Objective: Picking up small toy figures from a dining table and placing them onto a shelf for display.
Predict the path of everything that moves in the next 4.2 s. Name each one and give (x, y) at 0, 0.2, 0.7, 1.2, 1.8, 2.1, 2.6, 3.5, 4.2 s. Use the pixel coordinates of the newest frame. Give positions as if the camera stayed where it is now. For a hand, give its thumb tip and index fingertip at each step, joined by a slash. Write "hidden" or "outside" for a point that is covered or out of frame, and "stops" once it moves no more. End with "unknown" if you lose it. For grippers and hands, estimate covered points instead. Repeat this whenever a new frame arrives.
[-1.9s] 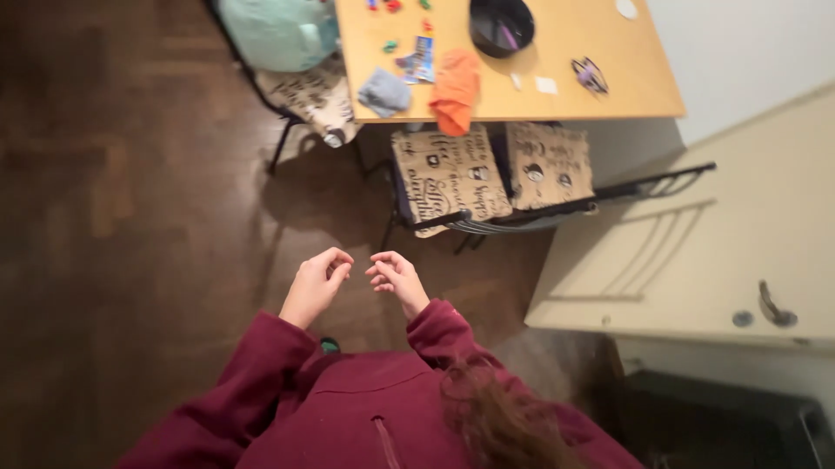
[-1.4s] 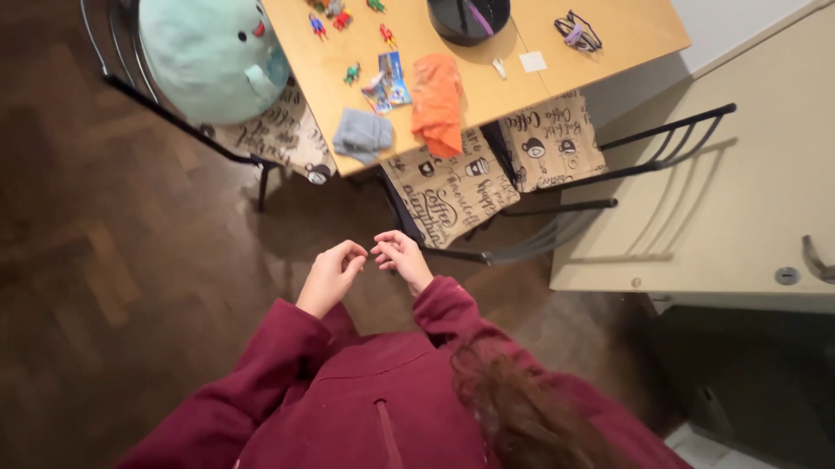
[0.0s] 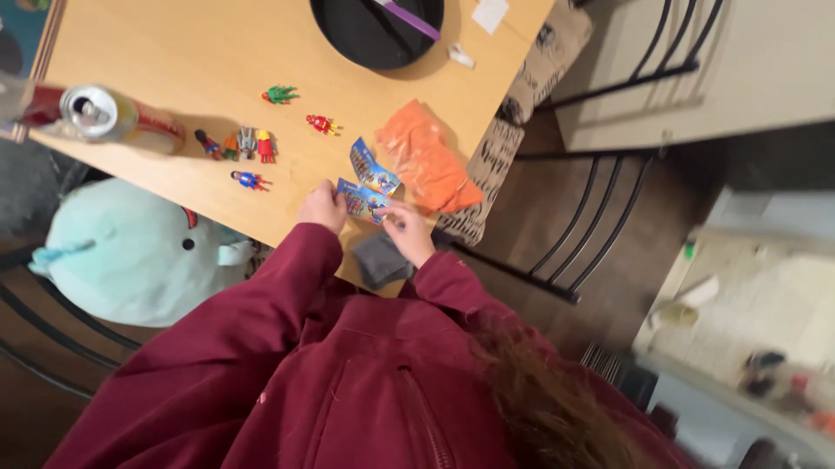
blue toy leaflet with a row of colorful figures: (364, 202) (356, 197) (362, 195) (394, 179) (389, 180) (387, 180) (388, 175) (390, 179) (383, 179)
gray toy figure: (247, 143) (247, 143) (247, 143) (247, 143) (254, 134) (250, 134) (248, 132) (370, 234) (385, 217)
left hand: (341, 192)/(332, 193) (332, 191)/(325, 192) (343, 188)/(345, 193) (298, 190)/(294, 188) (245, 149)/(241, 137) (255, 158)/(243, 145) (235, 146)/(234, 145) (343, 195)/(362, 176) (347, 191)/(360, 179)
right hand: (385, 223)/(379, 213) (374, 210)/(372, 203) (387, 212)/(389, 198) (399, 189)/(403, 175) (358, 206)/(360, 177) (345, 209)/(354, 175) (350, 203)/(354, 175) (361, 225)/(352, 219) (397, 189)/(385, 184)

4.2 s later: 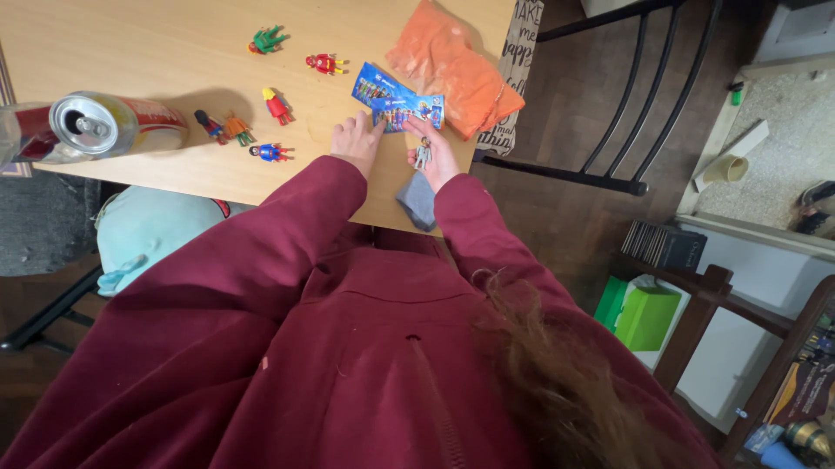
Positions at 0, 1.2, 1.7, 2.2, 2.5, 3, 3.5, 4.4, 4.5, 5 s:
blue toy leaflet with a row of colorful figures: (410, 113) (414, 116) (414, 116) (414, 116) (417, 118) (391, 128) (386, 129) (400, 130) stops
gray toy figure: (421, 155) (388, 166) (376, 174) (395, 178) (407, 181) (418, 138) (418, 139) (385, 161) (377, 171) (393, 155)
green toy figure with red hair: (267, 40) (276, 41) (344, 112) (403, 202) (423, 199) (421, 163) (421, 164) (398, 184) (392, 197) (403, 183)
left hand: (371, 137)/(381, 119) (262, 49)/(258, 38) (310, 111)/(335, 103) (393, 197)/(403, 175) (388, 132)/(404, 104) (364, 149)/(374, 126) (348, 139)/(357, 121) (254, 134)/(225, 124) (254, 131)/(226, 124) (254, 134)/(230, 130)
right hand: (427, 120)/(409, 117) (421, 126)/(372, 139) (410, 133)/(357, 150) (430, 148)/(378, 165) (433, 163)/(386, 158) (415, 135)/(406, 116) (414, 136)/(406, 120) (393, 148)/(370, 142) (381, 167)/(363, 151) (399, 154)/(396, 137)

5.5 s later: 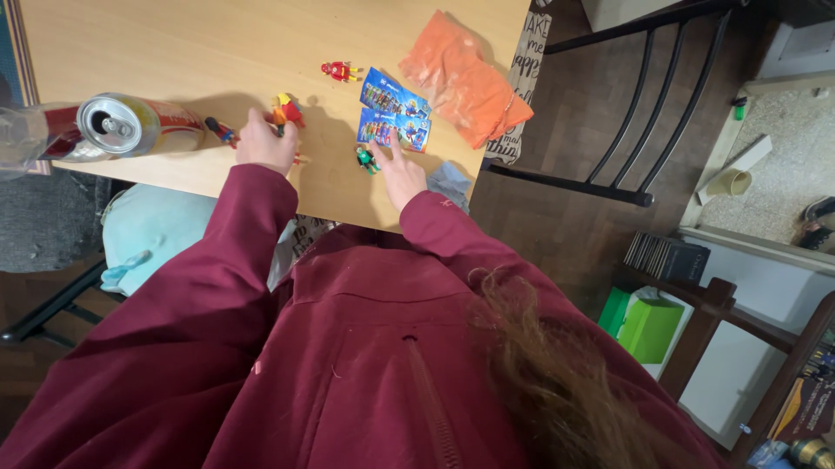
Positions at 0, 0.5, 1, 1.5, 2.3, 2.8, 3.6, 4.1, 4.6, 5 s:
gray toy figure: (421, 140) (437, 124) (539, 174) (629, 271) (640, 394) (717, 409) outside outside outside outside
green toy figure with red hair: (426, 171) (436, 157) (523, 225) (604, 288) (626, 407) (687, 411) hidden hidden hidden hidden
orange and green toy figure: (278, 116) (423, 147) (572, 212) (658, 316) (673, 443) (734, 447) hidden hidden hidden hidden
left hand: (290, 123)/(269, 121) (419, 160)/(416, 148) (548, 213)/(546, 202) (634, 308)/(637, 296) (649, 389)/(638, 382) (730, 411)/(722, 404) outside outside outside/(734, 468) outside
right hand: (398, 171)/(372, 139) (472, 107)/(424, 100) (592, 182)/(537, 143) (658, 283)/(638, 248) (650, 403)/(653, 392) (704, 412)/(708, 401) outside outside outside outside

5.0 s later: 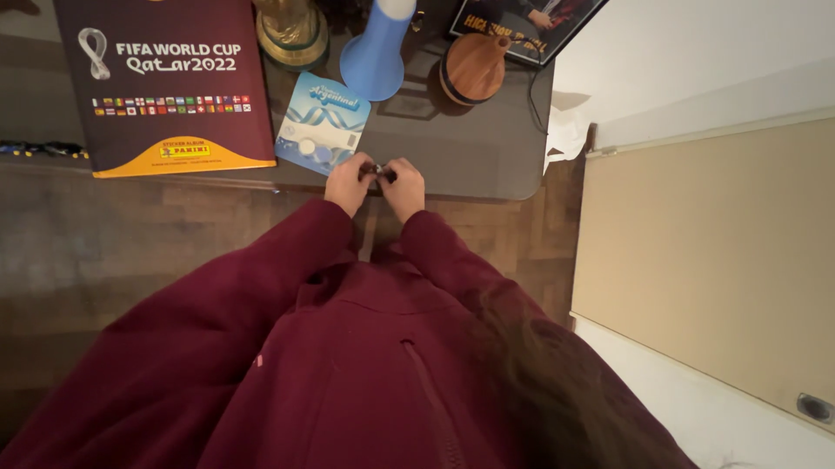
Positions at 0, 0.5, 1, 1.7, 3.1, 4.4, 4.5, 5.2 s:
green toy figure with red hair: hidden hidden (431, 198) hidden (433, 173) (399, 170) stops
orange and green toy figure: hidden hidden (435, 205) (439, 185) (439, 190) (427, 230) stops
left hand: (374, 175)/(371, 166) (366, 173)/(369, 163) (379, 203)/(369, 197) (423, 197)/(416, 186) (435, 209)/(424, 204) (413, 231)/(416, 231) stops
right hand: (380, 174)/(386, 171) (377, 173)/(382, 169) (424, 171)/(417, 167) (424, 178)/(417, 168) (467, 163)/(437, 155) (395, 175)/(400, 156) stops

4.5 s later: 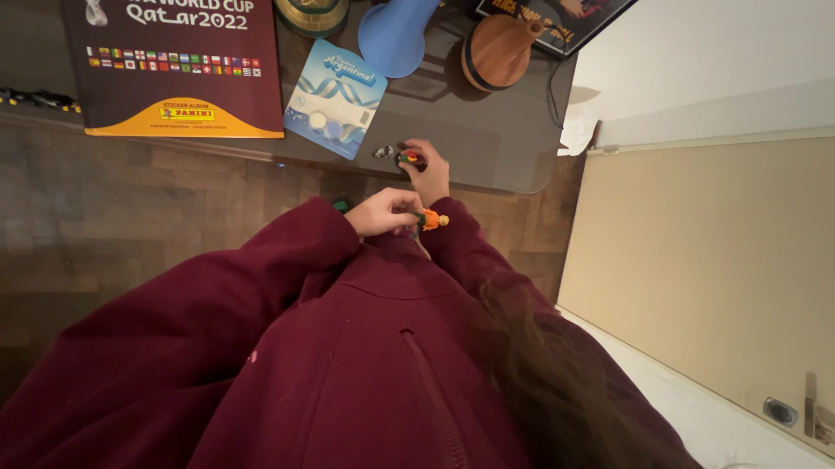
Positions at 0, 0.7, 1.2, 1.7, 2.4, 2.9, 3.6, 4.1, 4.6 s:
orange and green toy figure: (432, 220) (433, 217) (421, 178) (445, 175) (421, 158) (420, 158) (416, 166) hidden hidden
left hand: (417, 221)/(420, 221) (419, 218)/(422, 218) (408, 186)/(409, 183) (419, 203)/(410, 194) (414, 215)/(412, 211) (413, 213)/(410, 210) (384, 201)/(381, 198) (286, 229)/(286, 226) (214, 389)/(215, 384)
right hand: (401, 162)/(408, 141) (399, 160)/(407, 139) (441, 166)/(460, 141) (436, 181)/(438, 167) (418, 161)/(419, 147) (415, 162)/(417, 147) (438, 147)/(437, 139) (290, 209)/(283, 210) (177, 411)/(173, 414)

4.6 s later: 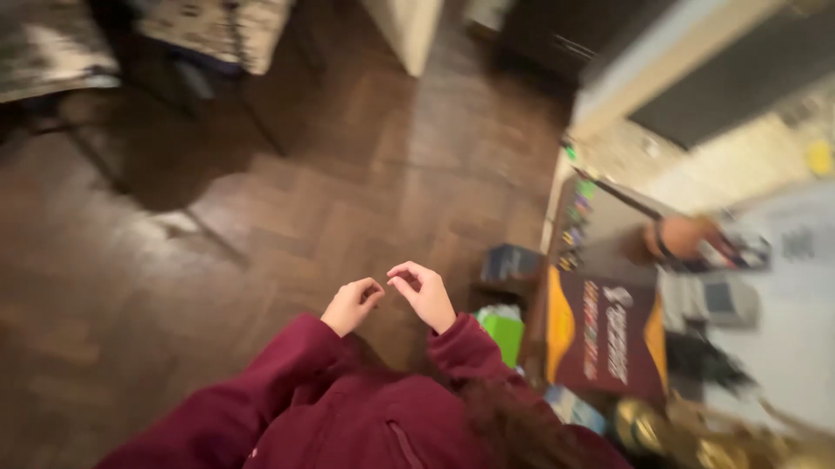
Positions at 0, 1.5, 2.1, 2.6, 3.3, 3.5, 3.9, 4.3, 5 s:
left hand: (380, 294)/(379, 293) (66, 81)/(73, 84) outside outside outside outside outside outside outside
right hand: (395, 279)/(392, 274) (72, 55)/(74, 57) outside outside outside outside outside outside outside

